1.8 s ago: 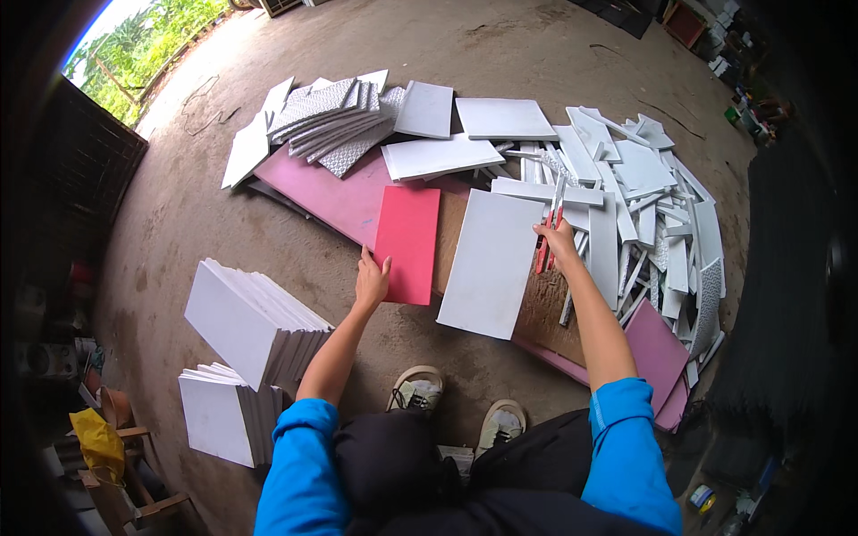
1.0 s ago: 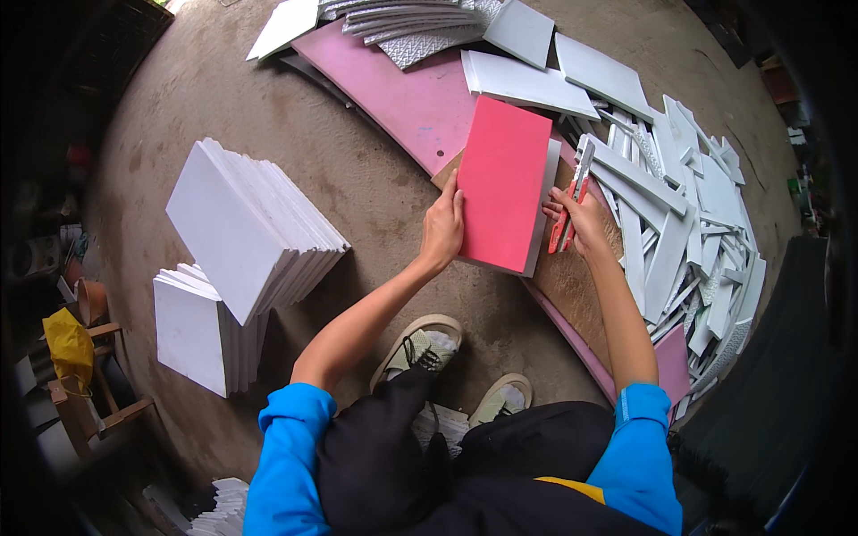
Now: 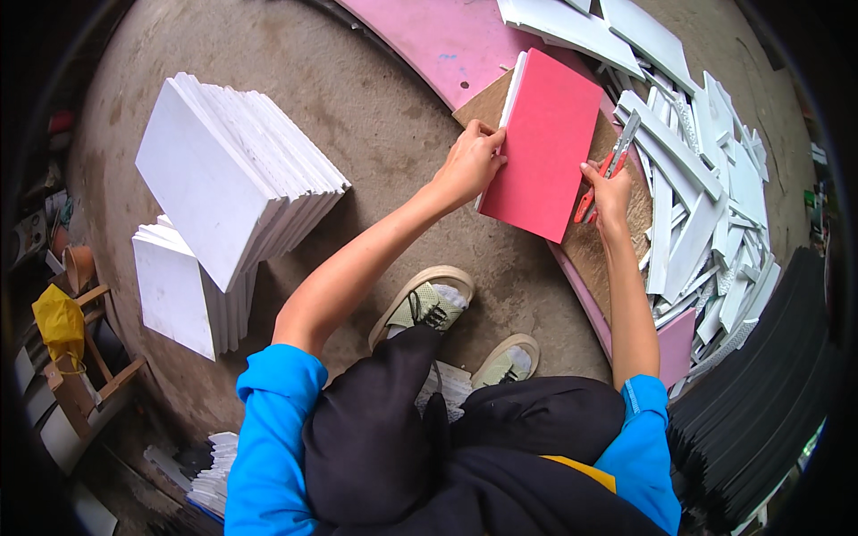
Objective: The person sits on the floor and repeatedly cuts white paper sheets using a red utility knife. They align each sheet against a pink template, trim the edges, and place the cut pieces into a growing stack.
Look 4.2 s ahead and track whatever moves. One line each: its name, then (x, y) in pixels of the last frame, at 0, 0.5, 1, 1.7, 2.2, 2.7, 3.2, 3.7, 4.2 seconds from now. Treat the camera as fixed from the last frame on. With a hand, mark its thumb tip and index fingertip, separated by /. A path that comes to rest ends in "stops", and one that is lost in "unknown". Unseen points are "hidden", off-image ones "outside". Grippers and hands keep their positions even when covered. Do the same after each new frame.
red utility knife: (607, 169) (605, 168) (603, 165) (599, 155) (590, 162) (584, 156) (584, 146) (566, 224) (553, 308)
white foam sheet: (509, 100) (510, 97) (508, 94) (509, 91) (582, 144) (574, 162) (571, 179) (576, 135) (571, 157)
left hand: (503, 159)/(508, 127) (498, 159)/(506, 130) (495, 158)/(500, 128) (502, 166)/(519, 142) (519, 230)/(544, 173) (536, 192)/(560, 111) (538, 193)/(563, 114) (536, 188)/(561, 111) (538, 185)/(562, 107)
right hand: (582, 165)/(594, 165) (579, 163)/(591, 163) (579, 162)/(591, 161) (574, 159)/(589, 159) (564, 158)/(576, 162) (574, 147)/(586, 151) (585, 112)/(590, 116) (574, 192)/(569, 195) (559, 291)/(556, 294)

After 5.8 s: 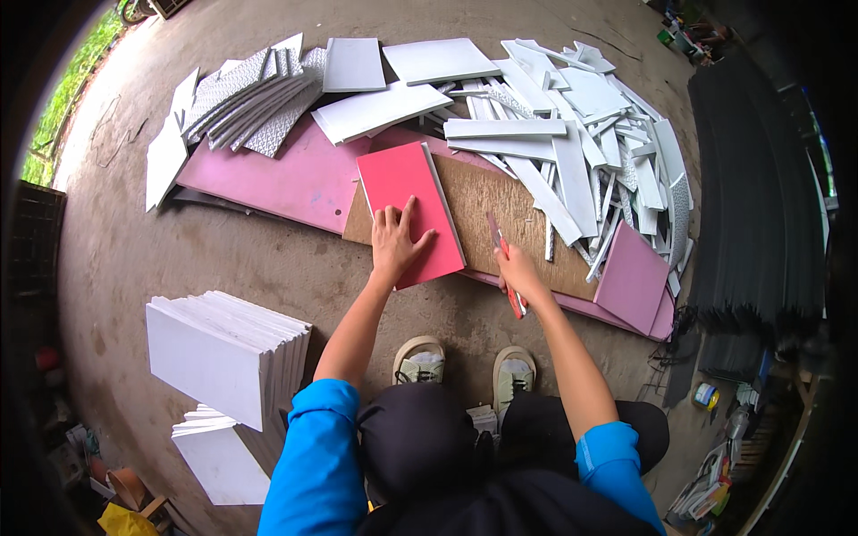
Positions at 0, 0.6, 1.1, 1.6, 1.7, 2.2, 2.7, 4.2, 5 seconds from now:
pink rectangular template: (410, 213) (403, 198) (361, 207) stops
red utility knife: (507, 268) (473, 201) (567, 155) (609, 197) (598, 197) (582, 198) (580, 196) (544, 259) (487, 276)
white foam sheet: (445, 204) (441, 192) (479, 154) (497, 199) (488, 207) (484, 202) (483, 207) (482, 205) (472, 203)
left hand: (434, 229)/(414, 191) (450, 230)/(415, 183) (415, 109)/(385, 71) (508, 135)/(505, 117) (509, 152)/(503, 132) (513, 142)/(497, 128) (508, 145)/(497, 130) (504, 163)/(502, 153) (502, 148)/(493, 143)
right hand: (494, 250)/(499, 263) (453, 209)/(464, 206) (523, 164)/(538, 152) (557, 173)/(562, 172) (543, 176)/(550, 174) (534, 185)/(541, 185) (531, 186)/(539, 184) (509, 217)/(503, 222) (472, 270)/(481, 269)

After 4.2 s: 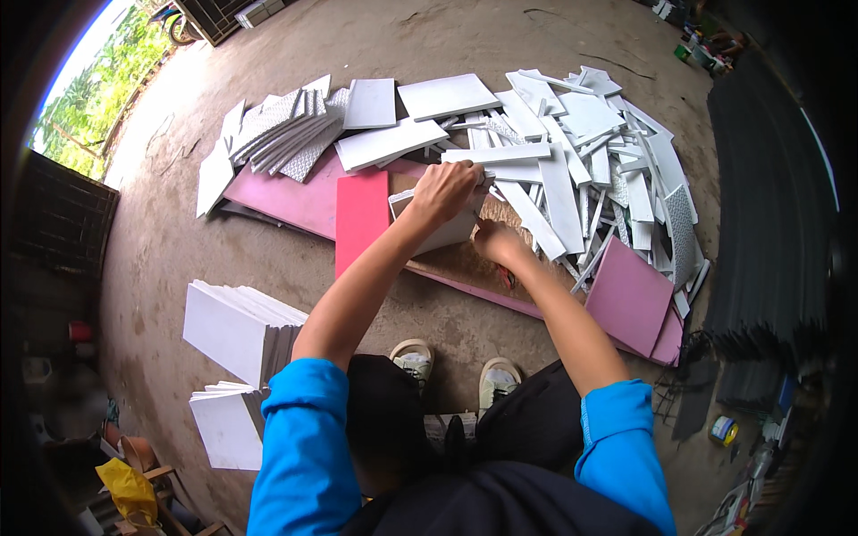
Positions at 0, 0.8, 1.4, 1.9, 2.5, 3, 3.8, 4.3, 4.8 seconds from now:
red utility knife: (500, 268) (474, 292) (562, 183) (520, 214) (493, 224) (465, 236) stops
white foam sheet: (442, 221) (435, 220) (457, 211) (410, 205) (293, 219) (224, 333) stops
thin white offcut strip: hidden hidden hidden (505, 168) hidden hidden hidden hidden (487, 192)
left hand: (469, 187)/(468, 178) (468, 174)/(460, 170) (396, 151)/(396, 162) (351, 225)/(352, 219) (295, 283)/(283, 268) (245, 354)/(228, 364) (248, 331)/(218, 337) (332, 229)/(325, 218) (352, 166)/(349, 163)
right hand: (483, 235)/(482, 240) (467, 288)/(477, 288) (538, 190)/(547, 183) (517, 213)/(525, 205) (359, 218)/(360, 201) (268, 309)/(262, 280) (267, 330)/(260, 286) (390, 230)/(394, 218) (378, 165)/(368, 154)

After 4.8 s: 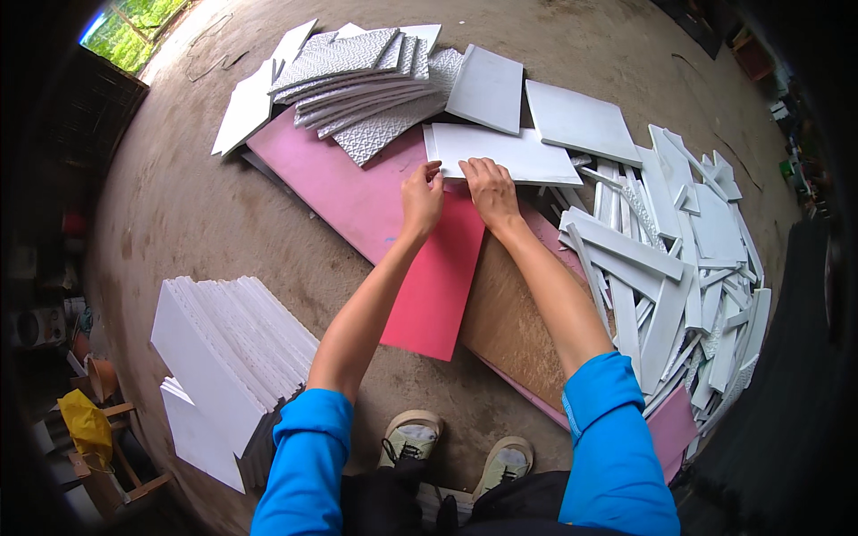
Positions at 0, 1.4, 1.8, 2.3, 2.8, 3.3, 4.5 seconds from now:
pink rectangular template: (437, 275) (404, 263) (498, 289) (497, 292) (494, 290) stops
red utility knife: (564, 361) (564, 361) (564, 361) (564, 361) (564, 361) (564, 361) (566, 321)
white foam sheet: (503, 154) (504, 289) (453, 261) (456, 285) (455, 267) (536, 278) (535, 298)
left hand: (438, 171)/(435, 162) (375, 283)/(360, 263) (452, 309)/(448, 284) (458, 321)/(454, 296) (465, 334)/(458, 299) (464, 332)/(456, 296) (501, 339)/(513, 254)
right hand: (473, 181)/(465, 161) (535, 306)/(552, 276) (539, 300)/(548, 274) (537, 300)/(543, 278) (531, 300)/(539, 278) (529, 299)/(540, 277) (562, 331)/(581, 311)

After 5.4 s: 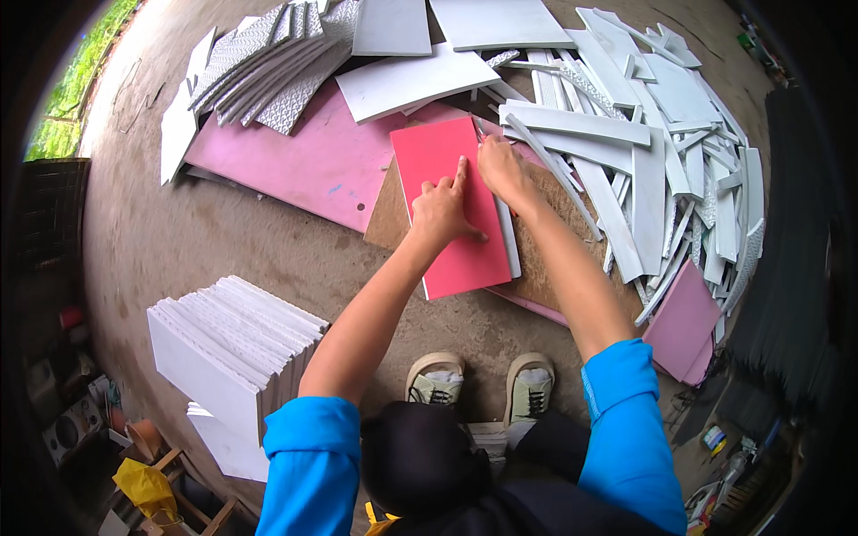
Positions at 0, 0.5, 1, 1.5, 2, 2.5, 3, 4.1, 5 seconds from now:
pink rectangular template: (450, 206) (454, 209) (454, 213) (452, 208) (454, 208) (453, 211) (454, 209) (380, 217) (380, 217)
red utility knife: (488, 150) (516, 245) (523, 321) (529, 210) (494, 161) (522, 304) (551, 304) (628, 304) (640, 291)
white foam sheet: (508, 234) (494, 171) (498, 197) (497, 194) (505, 230) (497, 197) (500, 195) (507, 220) (525, 237)
left hand: (480, 242)/(460, 158) (483, 237)/(461, 153) (479, 237)/(460, 153) (478, 238)/(456, 153) (478, 242)/(459, 158) (480, 234)/(458, 150) (475, 229)/(460, 186) (470, 113)/(450, 71) (584, 194)/(598, 163)
right hand: (481, 144)/(492, 149) (510, 226)/(515, 232) (515, 316)/(525, 317) (522, 218)/(531, 221) (477, 153)/(480, 157) (518, 298)/(523, 301) (542, 278)/(539, 292) (586, 266)/(607, 253) (609, 238)/(610, 243)

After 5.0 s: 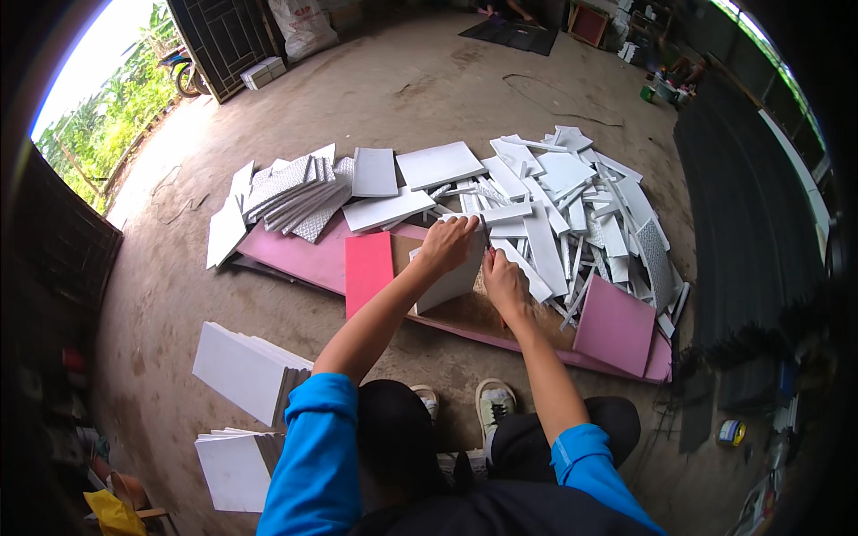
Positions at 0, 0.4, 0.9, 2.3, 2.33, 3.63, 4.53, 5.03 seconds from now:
red utility knife: (491, 255) (493, 255) (489, 258) (504, 308) (509, 302) (523, 295) (509, 279) (484, 296)
white foam sheet: (448, 271) (449, 273) (452, 277) (458, 277) (465, 269) (447, 264) (414, 250) (361, 262)
left hand: (473, 240)/(475, 222) (480, 235)/(474, 226) (477, 237)/(472, 231) (475, 244)/(472, 229) (481, 241)/(476, 226) (474, 233)/(461, 223) (366, 262)/(360, 253) (354, 305)/(338, 289)
right hand: (487, 253)/(495, 261) (489, 258)/(496, 265) (486, 259)/(495, 264) (485, 269)/(489, 264) (487, 265)/(490, 259) (522, 296)/(530, 300) (500, 274)/(508, 260) (447, 265)/(453, 247)

